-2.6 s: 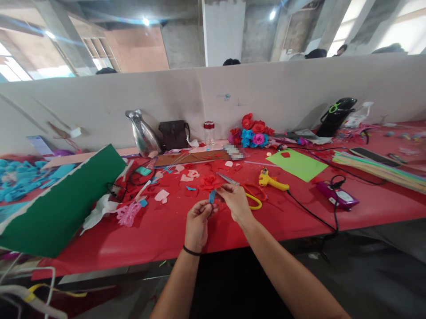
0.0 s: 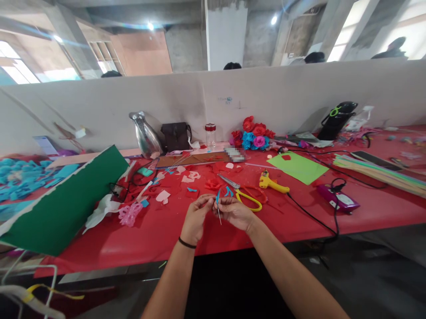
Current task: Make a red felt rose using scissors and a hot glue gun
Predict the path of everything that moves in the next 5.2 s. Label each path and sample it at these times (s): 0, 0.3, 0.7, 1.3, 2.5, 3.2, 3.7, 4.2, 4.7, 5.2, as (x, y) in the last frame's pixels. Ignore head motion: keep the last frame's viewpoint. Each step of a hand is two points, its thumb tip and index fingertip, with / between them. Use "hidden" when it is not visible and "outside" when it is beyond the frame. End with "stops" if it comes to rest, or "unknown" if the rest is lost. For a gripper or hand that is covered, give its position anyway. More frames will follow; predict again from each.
left hand: (215, 199)/(216, 200) (216, 203)/(215, 206) (213, 200)/(211, 200) (213, 200)/(211, 199) (211, 208)/(205, 195) (218, 206)/(216, 204) (219, 204)/(214, 201) (215, 207)/(212, 204) (216, 207)/(214, 205) (218, 210)/(214, 209)

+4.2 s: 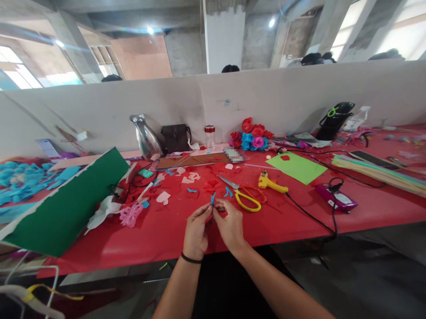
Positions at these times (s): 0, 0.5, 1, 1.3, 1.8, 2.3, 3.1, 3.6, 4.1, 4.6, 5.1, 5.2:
left hand: (215, 207)/(212, 204) (215, 207)/(214, 205) (217, 210)/(214, 209) (218, 212)/(213, 209) (219, 211)/(214, 210) (214, 209)/(209, 208) (216, 203)/(215, 202) (216, 203)/(215, 203) (217, 206)/(216, 205) (219, 209)/(218, 209) stops
right hand: (215, 208)/(212, 202) (215, 209)/(213, 201) (215, 199)/(215, 200) (214, 198)/(216, 200) (214, 196)/(216, 199) (215, 209)/(213, 207) (213, 212)/(211, 214) (213, 213)/(212, 217) (221, 203)/(218, 206) (218, 195)/(218, 198) (215, 197)/(219, 202) (216, 198)/(220, 203)

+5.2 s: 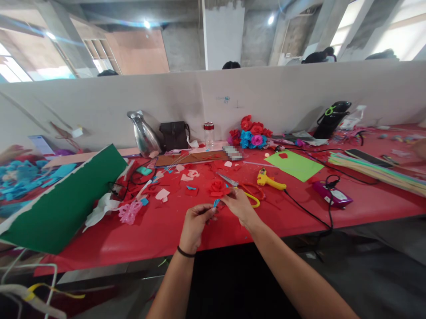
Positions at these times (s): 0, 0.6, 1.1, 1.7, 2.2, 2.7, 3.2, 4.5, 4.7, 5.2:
blue felt bud on thin stick: (216, 204) (215, 207) (215, 208) (210, 201) (198, 191) (196, 192) (197, 190) (198, 181) (198, 184) (201, 186)
left hand: (218, 209)/(217, 209) (217, 209)/(216, 210) (217, 209)/(216, 210) (211, 204)/(210, 205) (199, 195)/(199, 195) (198, 195)/(197, 194) (197, 194)/(196, 195) (204, 187)/(200, 187) stops
right hand: (216, 195)/(220, 200) (214, 200)/(214, 199) (213, 201)/(213, 201) (217, 196)/(218, 203) (248, 199)/(241, 190) (249, 196)/(243, 193) (248, 193)/(242, 190) (211, 188)/(211, 188) (209, 191)/(210, 188) (211, 187)/(213, 185)

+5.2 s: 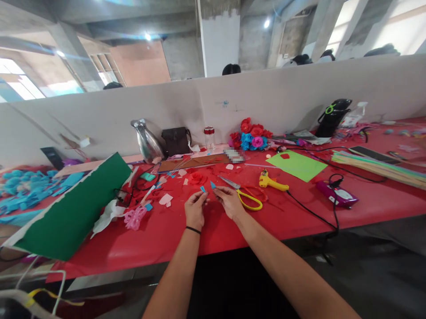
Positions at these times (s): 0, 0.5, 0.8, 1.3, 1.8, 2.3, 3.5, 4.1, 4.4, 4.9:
right hand: (213, 191)/(215, 188) (212, 190)/(214, 189) (213, 190)/(214, 189) (211, 191)/(212, 190) (211, 190)/(211, 190) (210, 193)/(209, 193) (209, 197)/(210, 194) (209, 196)/(210, 194) (212, 195)/(214, 191) (219, 198)/(218, 196)

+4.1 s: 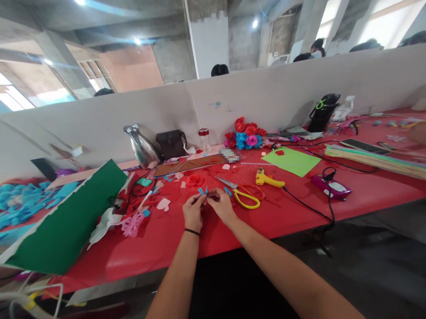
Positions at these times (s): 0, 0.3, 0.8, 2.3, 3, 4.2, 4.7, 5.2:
blue felt bud on thin stick: (201, 192) (194, 189) (197, 189) (206, 195) (210, 197) stops
small blue felt petal: (206, 191) (207, 190) (213, 195) (205, 208) stops
yellow hot glue gun: (266, 179) (266, 179) (266, 179) hidden (226, 201) (229, 206) (225, 201) (246, 194)
left hand: (207, 195)/(204, 195) (203, 194)/(199, 197) (204, 194)/(200, 197) (212, 199)/(206, 201) (213, 202)/(210, 202) stops
right hand: (206, 198)/(207, 195) (209, 197)/(211, 192) (216, 199)/(215, 197) unknown

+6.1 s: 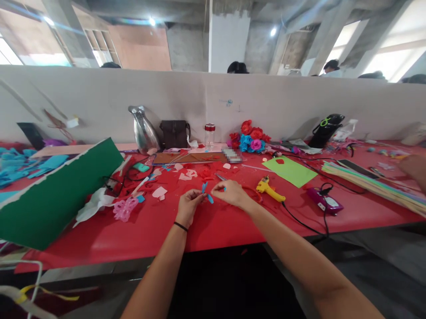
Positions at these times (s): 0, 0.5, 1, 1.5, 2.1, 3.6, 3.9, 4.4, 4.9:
small blue felt petal: (210, 198) (210, 198) (210, 198) (210, 198) (213, 191) (204, 190) (204, 190) (207, 194) (205, 197)
right hand: (212, 192)/(211, 194) (210, 195)/(209, 197) (211, 197)/(211, 199) (210, 196)/(212, 198) (214, 190)/(213, 193) (203, 193)/(205, 194) (203, 193)/(204, 194) (208, 194)/(204, 195) (203, 199)/(201, 201)

